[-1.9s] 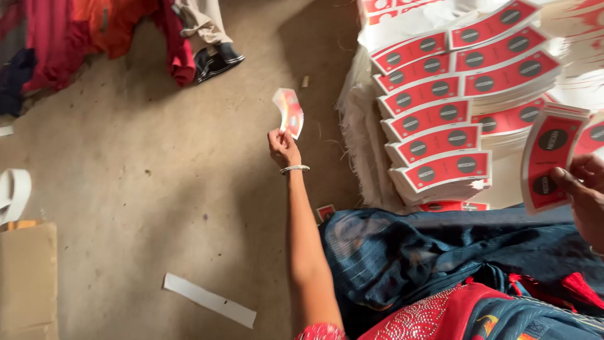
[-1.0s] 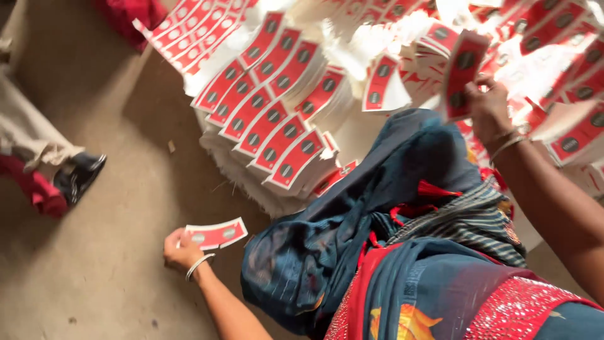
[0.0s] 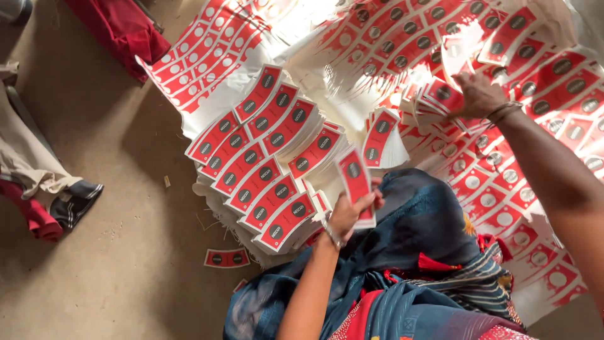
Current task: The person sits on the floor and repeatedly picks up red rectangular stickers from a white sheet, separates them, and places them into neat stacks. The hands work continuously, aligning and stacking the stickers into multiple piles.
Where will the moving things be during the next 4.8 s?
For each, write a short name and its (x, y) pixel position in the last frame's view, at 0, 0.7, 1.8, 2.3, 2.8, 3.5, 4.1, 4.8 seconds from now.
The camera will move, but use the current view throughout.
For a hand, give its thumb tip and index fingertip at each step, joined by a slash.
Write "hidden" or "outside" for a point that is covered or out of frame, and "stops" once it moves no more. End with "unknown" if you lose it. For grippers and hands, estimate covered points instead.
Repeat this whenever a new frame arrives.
bundle of red stickers: (444, 97) (447, 105) (428, 79) (401, 76) (399, 183) (411, 207) (585, 129) (572, 167)
thin bundle of red stickers: (356, 186) (294, 241) (262, 246) (261, 236) (365, 198) (411, 207) (585, 129) (572, 167)
left hand: (374, 194)/(379, 182) (311, 241)/(313, 232) (281, 244)/(283, 231) (265, 239)/(283, 226) (358, 194)/(356, 186) (412, 204)/(395, 183) (324, 256)/(326, 246) (345, 240)/(346, 232)
right hand: (442, 121)/(453, 75) (441, 118)/(450, 104) (443, 80)/(448, 57) (407, 93)/(413, 62) (396, 171)/(385, 148) (425, 203)/(407, 182) (574, 120)/(573, 110) (367, 139)/(414, 118)

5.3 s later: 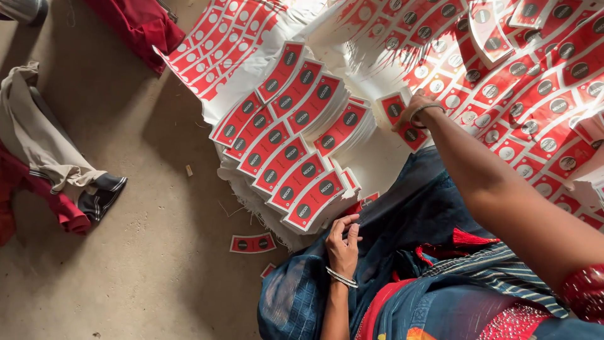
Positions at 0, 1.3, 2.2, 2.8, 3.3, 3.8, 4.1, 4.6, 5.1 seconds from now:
small stack of red stickers: (403, 121) (432, 265) hidden hidden hidden hidden hidden hidden hidden
joined strip of stacked red stickers: (276, 157) (276, 157) (276, 157) (276, 157) (269, 165) (272, 170) stops
bundle of red stickers: hidden hidden hidden (322, 86) (324, 104) (323, 116) (323, 119) (315, 123) (328, 111)
left hand: (355, 222)/(357, 215) (425, 283)/(418, 246) (300, 222)/(297, 222) (254, 186)/(267, 173) (248, 192)/(261, 176) (273, 92)/(277, 77) (325, 88)/(334, 74) (328, 80)/(328, 75) (320, 153)/(298, 99)
right hand: (395, 129)/(423, 102) (445, 277)/(398, 224) (483, 115)/(495, 98) (333, 64)/(333, 68) (343, 76)/(344, 66) (333, 104)/(339, 88) (335, 110)/(351, 103) (324, 108)/(339, 103) (337, 95)/(348, 85)

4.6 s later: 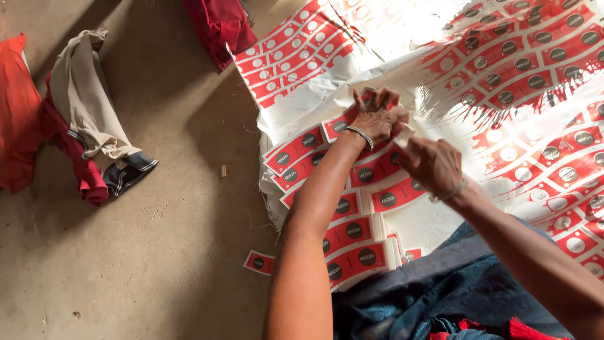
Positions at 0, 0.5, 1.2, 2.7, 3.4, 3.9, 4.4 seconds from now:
bundle of red stickers: (380, 167) (392, 157) (396, 169) (478, 227) (486, 181) (496, 188) (496, 188)
single red Nescafe sticker: hidden hidden hidden (411, 227) (282, 271) stops
bundle of red stickers: hidden hidden hidden (383, 137) (383, 137) (382, 138) (385, 160)
left hand: (401, 127)/(403, 121) (375, 197)/(370, 138) (380, 206)/(382, 149) (396, 194)/(388, 202) (259, 251)/(257, 253) (369, 172)/(345, 126) (376, 171)/(350, 127)
right hand: (396, 156)/(413, 156) (407, 145)/(420, 138) (409, 162)/(411, 147) (502, 224)/(499, 204) (495, 153)/(511, 140) (394, 130)/(411, 111) (406, 157)/(415, 146)

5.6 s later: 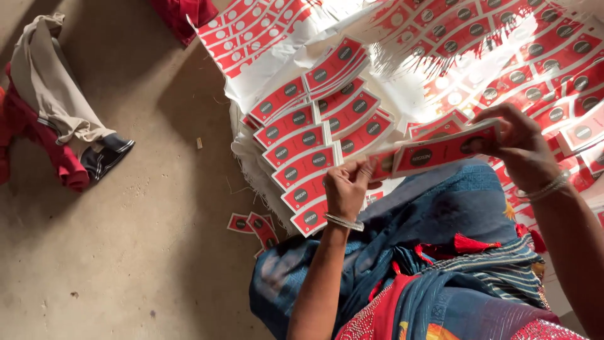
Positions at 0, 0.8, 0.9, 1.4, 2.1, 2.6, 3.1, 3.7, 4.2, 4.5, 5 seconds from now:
bundle of red stickers: (437, 127) (437, 127) (437, 127) (437, 127) (437, 127) (437, 127) (437, 127) (457, 141) (444, 139) (447, 145) (417, 120)
bundle of red stickers: (439, 151) (416, 179) (408, 167) (436, 128) (421, 125) (421, 125) (421, 125) (457, 139) (446, 138) (448, 144) (421, 115)
bundle of red stickers: (333, 63) (333, 63) (333, 63) (333, 63) (334, 76) (330, 58) (449, 82) (457, 140) (445, 139) (447, 145) (418, 119)
left hand: (373, 160)/(377, 159) (382, 191)/(395, 174) (394, 184)/(394, 161) (402, 158)/(391, 146) (324, 109)/(293, 85) (341, 121)/(322, 92) (326, 108)/(310, 81) (437, 143)/(408, 132) (433, 148)/(402, 150) (439, 151)/(413, 156) (412, 147)/(391, 140)
right hand: (478, 147)/(479, 124) (430, 158)/(419, 140) (417, 153)/(415, 130) (451, 118)/(447, 112) (350, 60)/(357, 63) (331, 45)/(330, 39) (469, 74)/(466, 63) (461, 127)/(484, 107) (448, 133)/(466, 125) (460, 142)/(477, 120) (423, 124)/(458, 117)

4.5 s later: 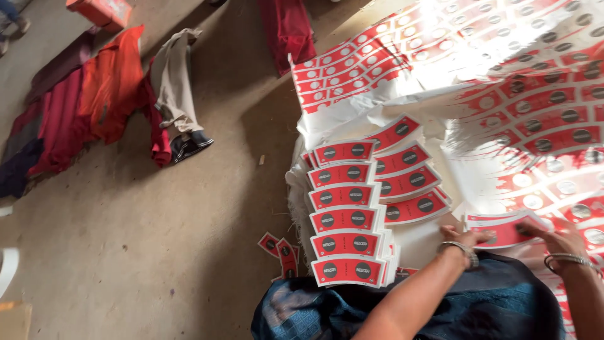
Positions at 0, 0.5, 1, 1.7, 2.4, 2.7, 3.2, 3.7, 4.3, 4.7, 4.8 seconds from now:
bundle of red stickers: (505, 230) (476, 194) (498, 203) (510, 183) (512, 176) (507, 176) (515, 228) (456, 304) outside outside outside
bundle of red stickers: (505, 230) (481, 192) (509, 196) (523, 173) (524, 161) (519, 164) (535, 225) (469, 320) outside outside outside
bundle of red stickers: (505, 230) (485, 189) (518, 190) (534, 165) (536, 148) (529, 154) (556, 223) (482, 338) outside outside outside
few red Nescafe stickers: hidden (533, 116) (533, 116) (533, 116) (525, 121) (599, 116) (584, 219) hidden hidden hidden hidden
left hand: (494, 233)/(463, 227) (464, 218)/(442, 204) (482, 191)/(471, 159) (520, 193)/(481, 167) (501, 207)/(489, 168) (500, 205)/(483, 168) (490, 225)/(490, 209) (439, 294)/(450, 283) outside outside outside/(427, 312)
right hand: (523, 231)/(551, 215) (484, 199)/(529, 204) (492, 210)/(542, 226) (511, 197)/(510, 195) (504, 164)/(528, 140) (573, 155)/(591, 147) (554, 214)/(546, 212) (540, 241)/(513, 221) outside/(439, 285) outside outside

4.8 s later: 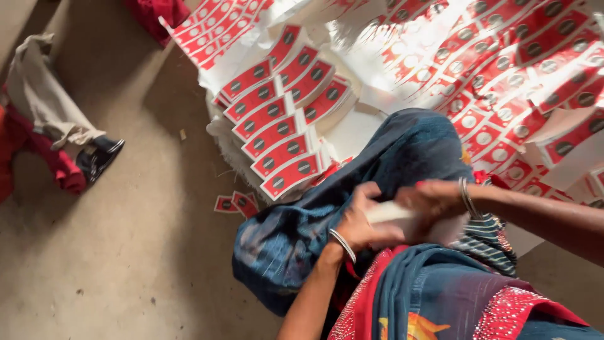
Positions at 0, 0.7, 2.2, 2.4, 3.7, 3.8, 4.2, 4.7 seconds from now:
joined strip of stacked red stickers: (266, 128) (266, 128) (266, 128) (266, 128) (285, 121) (291, 120) (298, 100) (304, 92)
bundle of red stickers: (406, 217) (423, 61) hidden hidden hidden hidden hidden hidden
bundle of red stickers: (406, 217) (423, 61) hidden hidden hidden hidden hidden hidden
bundle of red stickers: (406, 217) (423, 61) hidden hidden hidden hidden hidden hidden
left hand: (396, 236)/(373, 189) (308, 151)/(277, 133) (314, 143)/(284, 125) (295, 141)/(270, 131) (257, 152)/(241, 149) (248, 138)/(226, 132) (245, 105)/(223, 101) (260, 117)/(238, 123)
right hand: (418, 226)/(402, 206) (411, 84)/(402, 68) unknown

